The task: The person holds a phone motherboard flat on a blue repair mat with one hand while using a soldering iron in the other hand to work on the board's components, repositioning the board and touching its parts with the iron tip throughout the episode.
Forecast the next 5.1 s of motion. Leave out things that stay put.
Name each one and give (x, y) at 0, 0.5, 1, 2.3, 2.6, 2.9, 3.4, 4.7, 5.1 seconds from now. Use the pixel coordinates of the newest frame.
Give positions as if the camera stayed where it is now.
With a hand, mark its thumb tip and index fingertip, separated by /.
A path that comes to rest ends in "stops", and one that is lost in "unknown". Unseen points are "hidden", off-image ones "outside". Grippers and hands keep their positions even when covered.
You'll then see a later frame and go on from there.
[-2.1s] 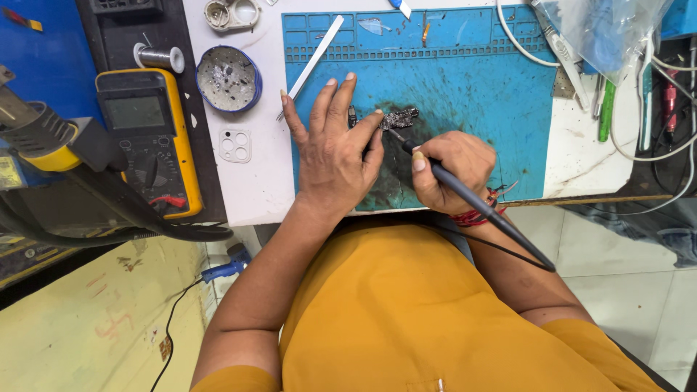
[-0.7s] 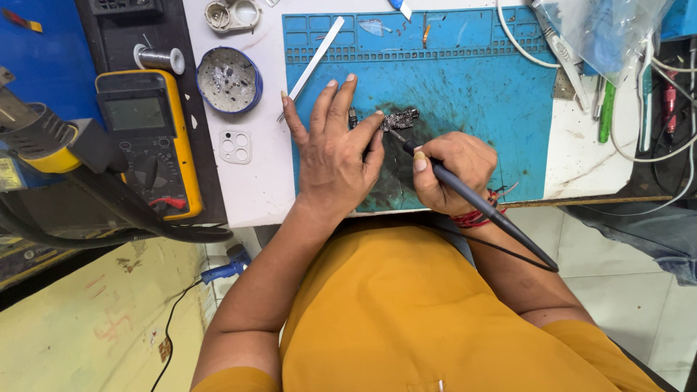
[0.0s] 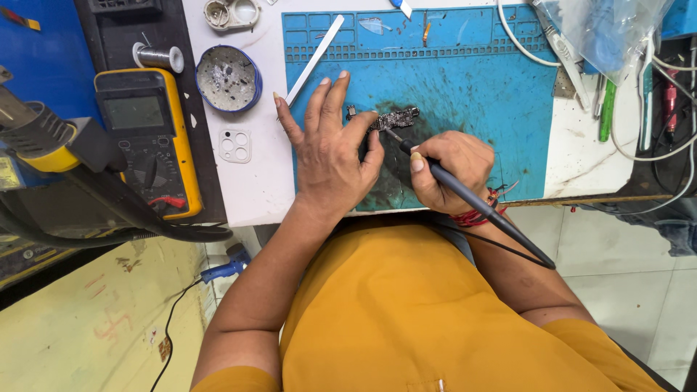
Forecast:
left hand: (376, 137)/(372, 122) (376, 137)/(373, 123) (376, 137)/(374, 121) (377, 138)/(373, 122) (376, 137)/(374, 123) (377, 137)/(374, 122) (376, 137)/(373, 123) (390, 149)/(378, 95) (390, 149)/(378, 96)

